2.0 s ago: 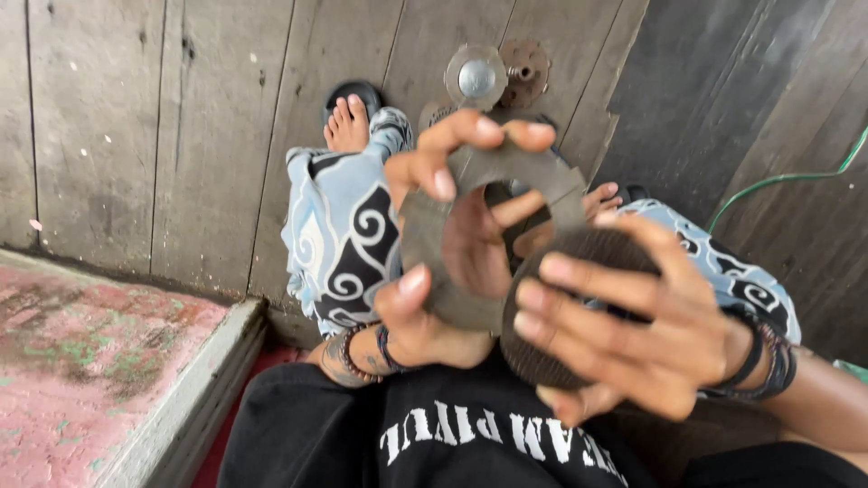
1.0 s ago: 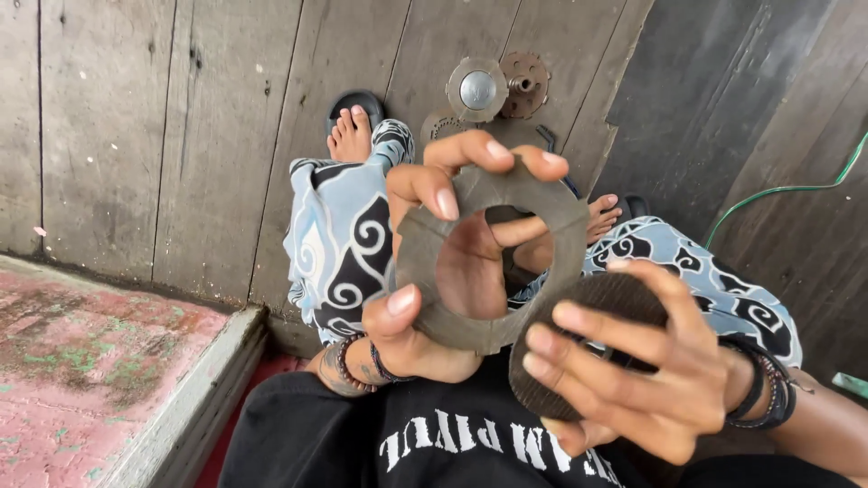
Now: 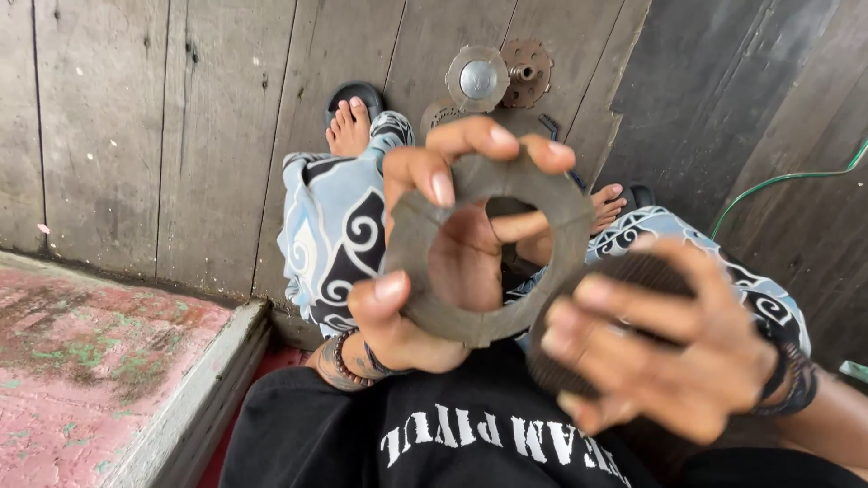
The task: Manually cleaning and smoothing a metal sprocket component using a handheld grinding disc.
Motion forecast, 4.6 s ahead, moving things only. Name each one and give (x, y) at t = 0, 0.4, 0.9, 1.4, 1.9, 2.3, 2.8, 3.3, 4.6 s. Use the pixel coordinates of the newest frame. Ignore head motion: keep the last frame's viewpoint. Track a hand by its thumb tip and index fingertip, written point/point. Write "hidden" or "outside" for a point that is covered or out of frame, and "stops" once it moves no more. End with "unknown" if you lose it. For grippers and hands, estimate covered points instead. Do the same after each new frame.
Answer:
flat metal ring plate with tabs: (488, 251) (514, 252) (531, 249) (466, 197) (503, 204) outside hidden (623, 443) hidden
dark abrasive grinding disc: (617, 325) (649, 288) (719, 210) (823, 149) outside outside (674, 297) (601, 339) (573, 308)
left hand: (411, 283)/(451, 200) (436, 276)/(486, 191) (441, 258)/(521, 157) (384, 215)/(433, 55) (444, 204)/(541, 39) unknown
right hand: (564, 389)/(558, 334) (579, 364)/(583, 292) (681, 296)/(682, 182) outside/(807, 71) outside outside (762, 316)/(706, 243) (675, 335)/(619, 289) (566, 336)/(556, 324)

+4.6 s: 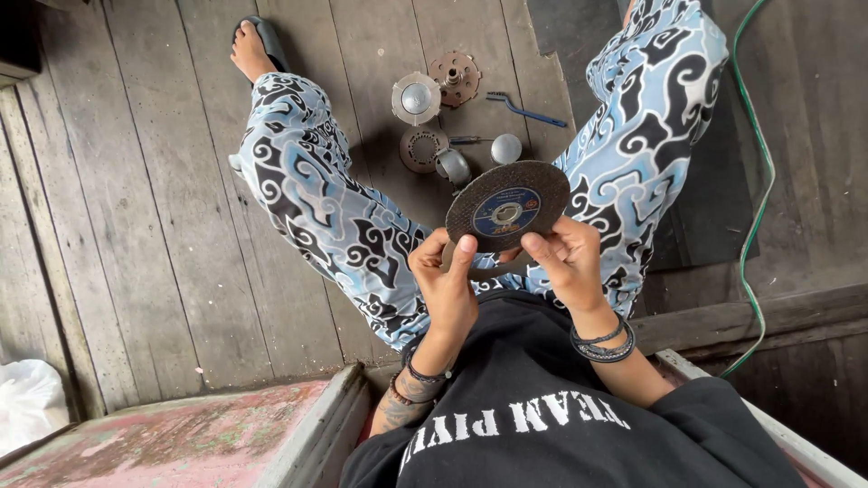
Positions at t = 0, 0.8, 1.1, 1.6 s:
dark abrasive grinding disc: (507, 207) (466, 221) (482, 222) (503, 194)
left hand: (475, 233)/(476, 244) (488, 230)/(465, 239) (493, 233)/(472, 237) (483, 225)/(455, 200)
right hand: (520, 234)/(513, 231) (496, 241)/(485, 245) (489, 243)/(483, 235) (498, 226)/(493, 237)

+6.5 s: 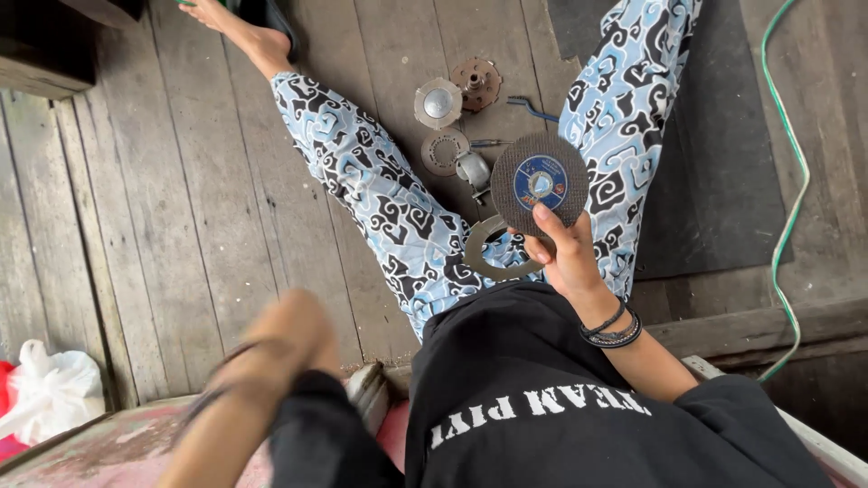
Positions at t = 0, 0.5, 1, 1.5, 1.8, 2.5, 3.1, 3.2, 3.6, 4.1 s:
flat metal ring plate with tabs: (503, 248) (498, 239) (472, 215) (445, 223) (451, 224) (432, 218) (419, 209) (417, 212) (419, 220) (426, 222)
dark abrasive grinding disc: (540, 184) (543, 162) (541, 168) (527, 193) (517, 197) (540, 205) (529, 208) (521, 238) (514, 258) (536, 225)
left hand: (268, 476)/(237, 309) (490, 310)/(487, 184) (472, 271)/(432, 175) (417, 243)/(420, 167) (415, 234)/(430, 164) (390, 238)/(407, 161) (383, 231)/(383, 168) (385, 232)/(383, 171) (387, 238)/(382, 176) (386, 265)/(396, 183)
right hand: (537, 200)/(528, 206) (530, 188)/(524, 199) (527, 196)/(516, 188) (497, 231)/(573, 138) (501, 253)/(495, 165) (528, 271)/(510, 207) (502, 282)/(483, 230) (502, 285)/(483, 235) (499, 303)/(476, 249) (508, 280)/(495, 230)

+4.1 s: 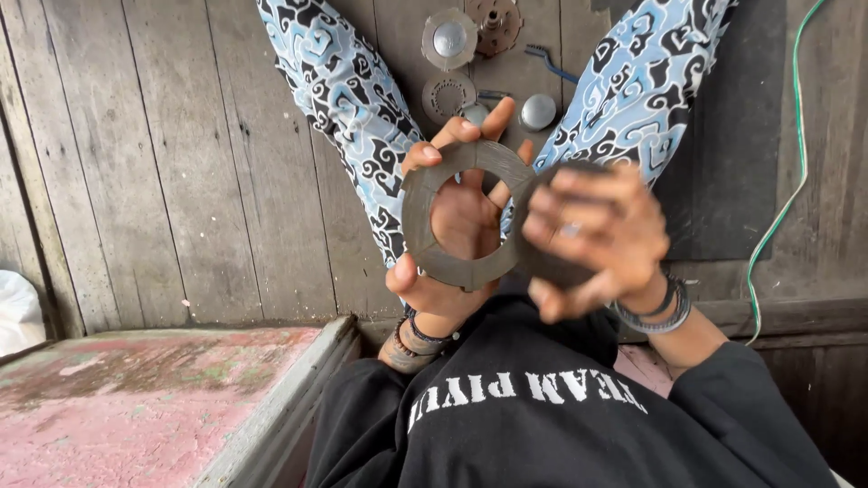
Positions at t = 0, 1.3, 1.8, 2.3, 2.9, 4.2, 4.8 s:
flat metal ring plate with tabs: (469, 214) (468, 189) (489, 204) (458, 226) (447, 233) (456, 236) (454, 244)
dark abrasive grinding disc: (572, 228) (561, 228) (588, 224) (589, 234) stops
left hand: (414, 257)/(440, 159) (403, 179)/(420, 171) (427, 194)/(436, 195) (417, 231)/(423, 227) (412, 248)/(419, 242) (409, 257)/(416, 251) (407, 270)/(414, 264)
right hand: (529, 280)/(526, 224) (525, 297)/(521, 238) (549, 309)/(543, 242) (576, 320)/(558, 258) (563, 313)/(550, 252) (559, 312)/(550, 245) (564, 317)/(556, 245)

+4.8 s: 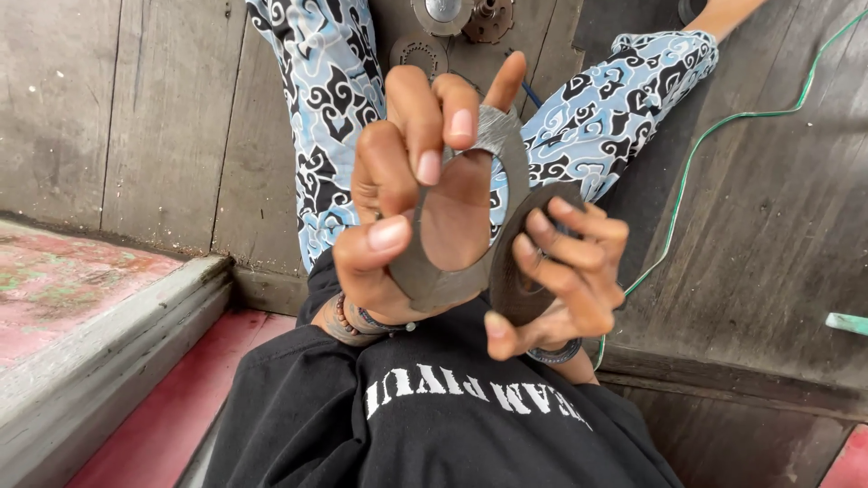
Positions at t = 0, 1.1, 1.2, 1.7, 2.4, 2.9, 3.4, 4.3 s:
flat metal ring plate with tabs: (457, 209) (470, 217) (467, 217) (461, 194) (457, 197) (453, 191) (459, 202) (451, 201)
dark abrasive grinding disc: (537, 255) (530, 280) (524, 284) (532, 277) (542, 256) (517, 292) (540, 240) (528, 270)
left hand: (389, 216)/(386, 214) (418, 223)/(417, 221) (421, 224)/(417, 224) (404, 179)/(402, 179) (392, 194)/(386, 190) (392, 186)/(387, 180) (393, 193)/(398, 189) (387, 181)/(393, 181)
right hand: (485, 334)/(506, 259) (481, 348)/(502, 280) (479, 350)/(499, 282) (484, 338)/(504, 269) (483, 326)/(507, 257) (469, 347)/(488, 281) (483, 310)/(510, 240) (478, 324)/(499, 259)

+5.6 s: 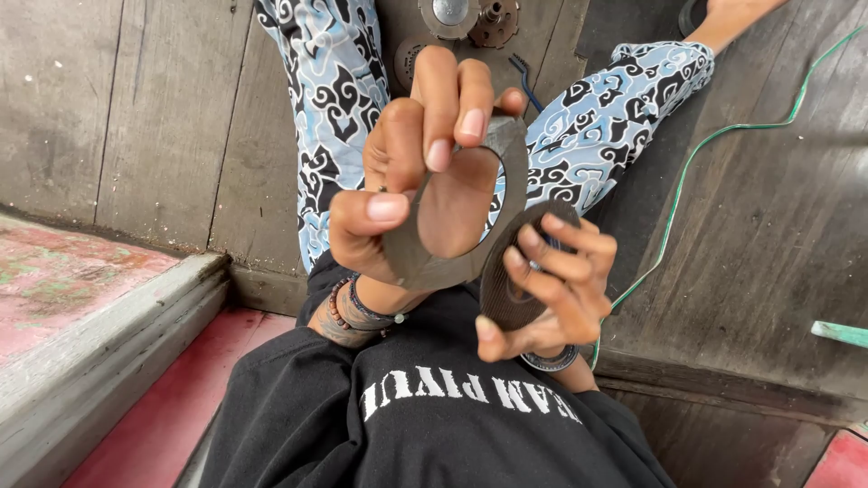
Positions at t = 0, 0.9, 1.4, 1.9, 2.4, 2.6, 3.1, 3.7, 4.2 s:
flat metal ring plate with tabs: (456, 202) (515, 154) (517, 135) (493, 149) (481, 145) (476, 155) (474, 195) (492, 184) (509, 203)
dark abrasive grinding disc: (529, 267) (618, 250) (626, 242) (570, 251) (568, 242) (563, 241) (523, 269) (535, 262) (545, 282)
left hand: (395, 193)/(401, 194) (465, 153)/(555, 26) (487, 191)/(549, 5) (355, 174)/outside (401, 222)/(478, 33) (362, 188)/(484, 70) (416, 181)/(450, 179) (451, 151)/(461, 184) (482, 193)/(486, 211)
right hand: (480, 317)/(503, 251) (710, 274)/(604, 185) (675, 315)/(638, 218) (542, 327)/(564, 227) (531, 322)/(560, 242) (527, 317)/(555, 242) (493, 330)/(506, 263) (498, 339)/(520, 273) (512, 361)/(533, 287)

